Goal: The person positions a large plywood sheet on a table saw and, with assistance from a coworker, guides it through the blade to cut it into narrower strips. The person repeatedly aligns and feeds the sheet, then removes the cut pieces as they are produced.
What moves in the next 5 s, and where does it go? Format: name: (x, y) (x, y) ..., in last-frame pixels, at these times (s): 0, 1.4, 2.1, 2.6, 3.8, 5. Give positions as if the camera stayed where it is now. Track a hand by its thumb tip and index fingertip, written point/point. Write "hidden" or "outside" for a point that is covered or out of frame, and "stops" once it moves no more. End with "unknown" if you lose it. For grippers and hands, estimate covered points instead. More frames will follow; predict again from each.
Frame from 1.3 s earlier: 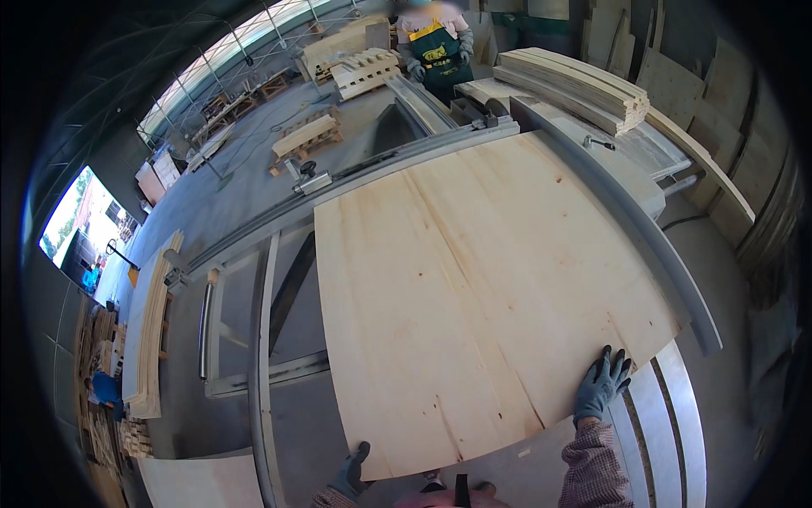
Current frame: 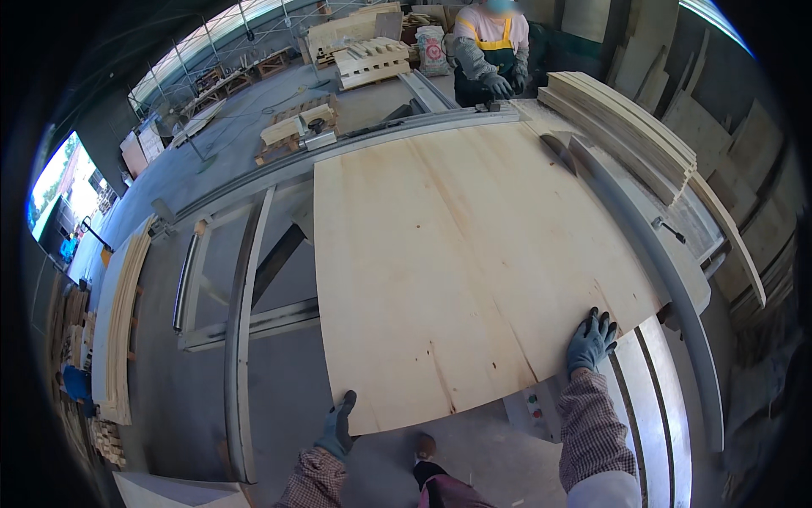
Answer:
large plywood sheet: (469, 260) (457, 258) (419, 312) (422, 323) (454, 300) (483, 244)
left hand: (350, 396)/(355, 396) (341, 380)/(348, 384) (318, 446)/(325, 444) (324, 450)/(330, 446) (336, 452)/(348, 453) (380, 415)/(380, 404)

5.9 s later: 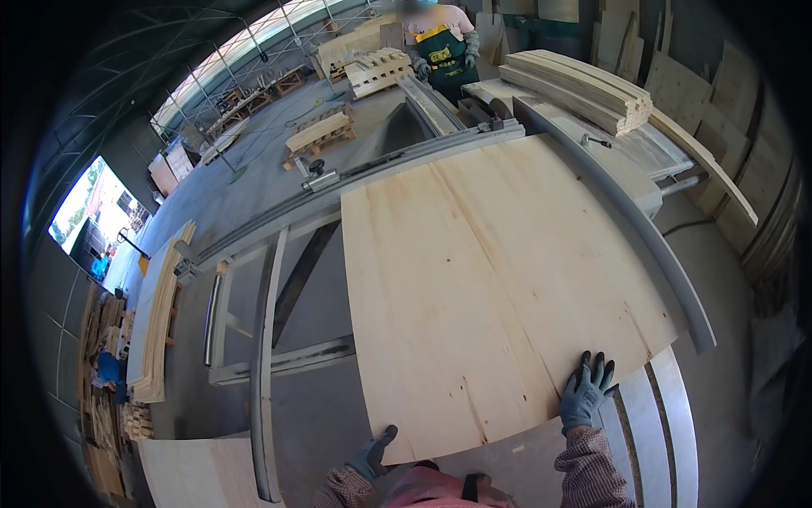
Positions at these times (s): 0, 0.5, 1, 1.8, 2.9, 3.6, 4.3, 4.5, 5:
large plywood sheet: (495, 284) (496, 289) (486, 296) (487, 301) (461, 356) (462, 366) (471, 358) (479, 353) (479, 334)
metal sliding saw table with fence: (268, 315) (266, 313) (265, 319) (262, 319) (254, 327) (256, 342) (262, 342) (265, 330) (270, 322)
left hand: (392, 433)/(397, 431) (407, 445)/(401, 427) (401, 426)/(406, 424) (394, 427)/(396, 421) (390, 485)/(383, 462) (390, 477)/(392, 467) (398, 479)/(403, 471) (395, 481)/(413, 477) (408, 491)/(414, 477)
right hand: (580, 376)/(590, 355) (584, 375)/(594, 354) (589, 372)/(598, 350) (578, 375)/(589, 355) (561, 425)/(576, 406) (570, 421)/(584, 402) (577, 421)/(591, 400) (580, 422)/(594, 401) (584, 422)/(595, 400)

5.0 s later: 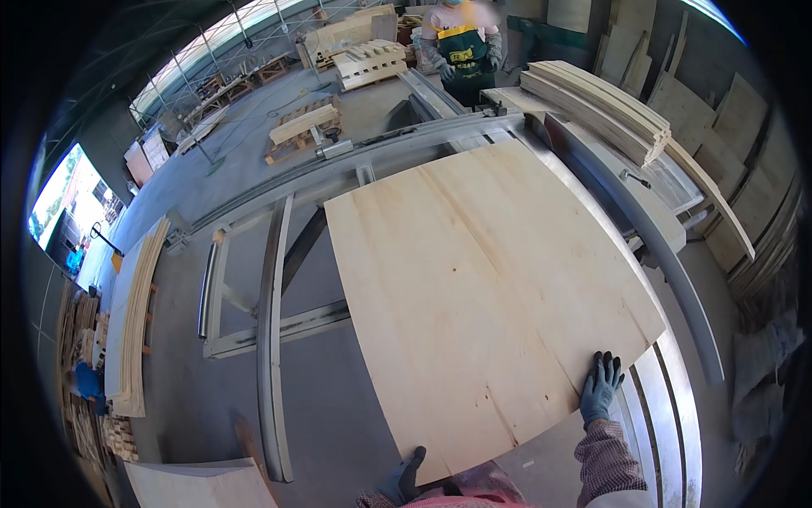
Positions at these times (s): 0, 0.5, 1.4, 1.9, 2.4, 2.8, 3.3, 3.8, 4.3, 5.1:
large plywood sheet: (490, 295) (490, 283) (526, 250) (531, 247) (527, 241) (523, 239) (523, 243) (523, 245) (517, 243) (517, 250)
left hand: (426, 464)/(427, 450) (424, 454)/(418, 443) (464, 427)/(455, 396) (475, 426)/(465, 391) (459, 426)/(459, 391) (465, 425)/(456, 387) (462, 424)/(464, 378) (472, 396)/(461, 382) (461, 379)/(464, 380) (453, 375)/(449, 377)
right hand: (592, 377)/(600, 355) (595, 385)/(603, 360) (622, 343)/(629, 322) (624, 336)/(631, 316) (596, 331)/(602, 314) (593, 329)/(601, 310) (595, 326)/(602, 307) (595, 323)/(602, 305) (594, 322)/(601, 304) (587, 325)/(595, 307)

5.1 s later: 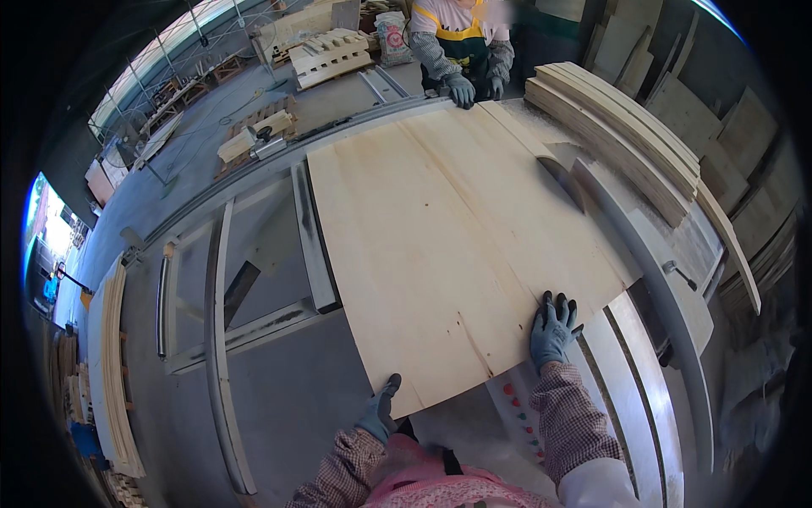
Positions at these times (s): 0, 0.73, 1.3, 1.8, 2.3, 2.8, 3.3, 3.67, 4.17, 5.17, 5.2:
large plywood sheet: (454, 241) (445, 255) (427, 290) (424, 294) (434, 280) (442, 280) (436, 273) (443, 266) (456, 242) (470, 233) (471, 232)
metal sliding saw table with fence: (218, 287) (211, 295) (207, 303) (213, 290) (212, 302) (214, 297) (220, 291) (217, 283) stops
left hand: (398, 380)/(397, 381) (392, 386)/(392, 386) (388, 427)/(390, 423) (382, 418)/(388, 416) (388, 417)/(391, 411) (391, 424)/(406, 423) (379, 420)/(405, 418) unknown
right hand: (540, 316)/(548, 296) (538, 321)/(548, 301) (530, 360)/(539, 339) unknown

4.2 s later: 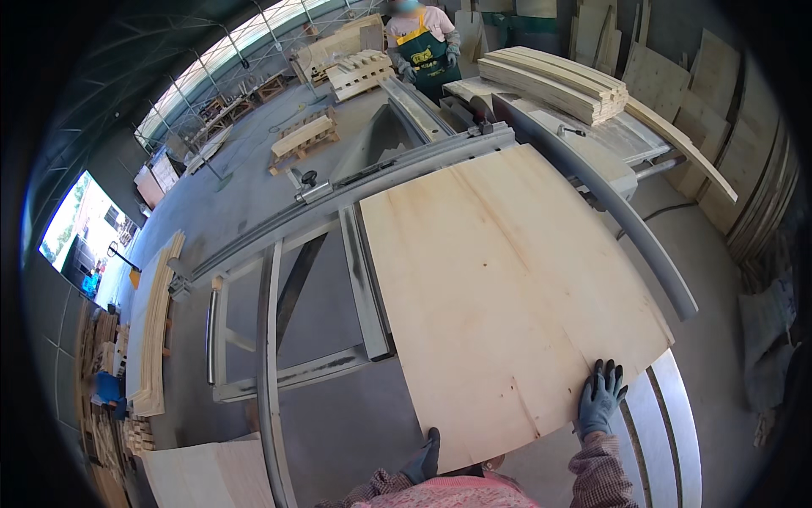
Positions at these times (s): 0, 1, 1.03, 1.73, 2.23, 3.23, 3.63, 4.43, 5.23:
large plywood sheet: (510, 295) (525, 284) (526, 283) (517, 277) (522, 276) (517, 277) (513, 273) (500, 261) (490, 247)
metal sliding saw table with fence: (269, 330) (270, 331) (270, 331) (268, 327) (268, 327) (266, 328) (260, 327) (268, 301) (264, 278)
right hand: (591, 384)/(601, 363) (607, 367)/(616, 345) (607, 366)/(617, 344) (566, 368)/(578, 347) (566, 364)/(579, 344) (575, 364)/(587, 342) (574, 361)/(587, 340) (555, 339)/(567, 320) unknown

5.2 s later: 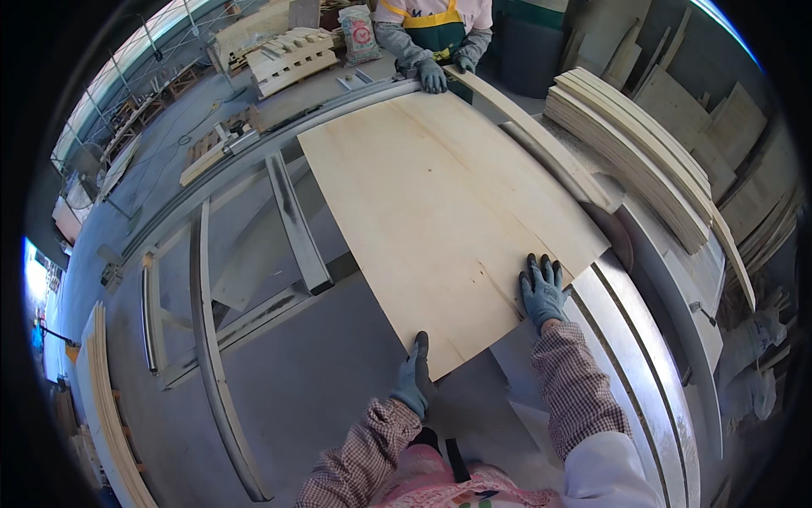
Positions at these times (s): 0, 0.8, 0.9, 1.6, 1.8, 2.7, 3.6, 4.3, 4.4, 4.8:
large plywood sheet: (452, 213) (421, 216) (420, 211) (424, 216) (425, 218) (433, 224) (462, 186) (463, 176) (463, 175) (456, 171)
metal sliding saw table with fence: (202, 292) (188, 259) (188, 259) (181, 260) (184, 261) (203, 255) (209, 257) (209, 257) (210, 254) (197, 275)
left hand: (428, 348)/(423, 340) (399, 343)/(406, 355) (401, 343)/(408, 360) (396, 354)/(395, 360) (400, 366)/(399, 371) unknown

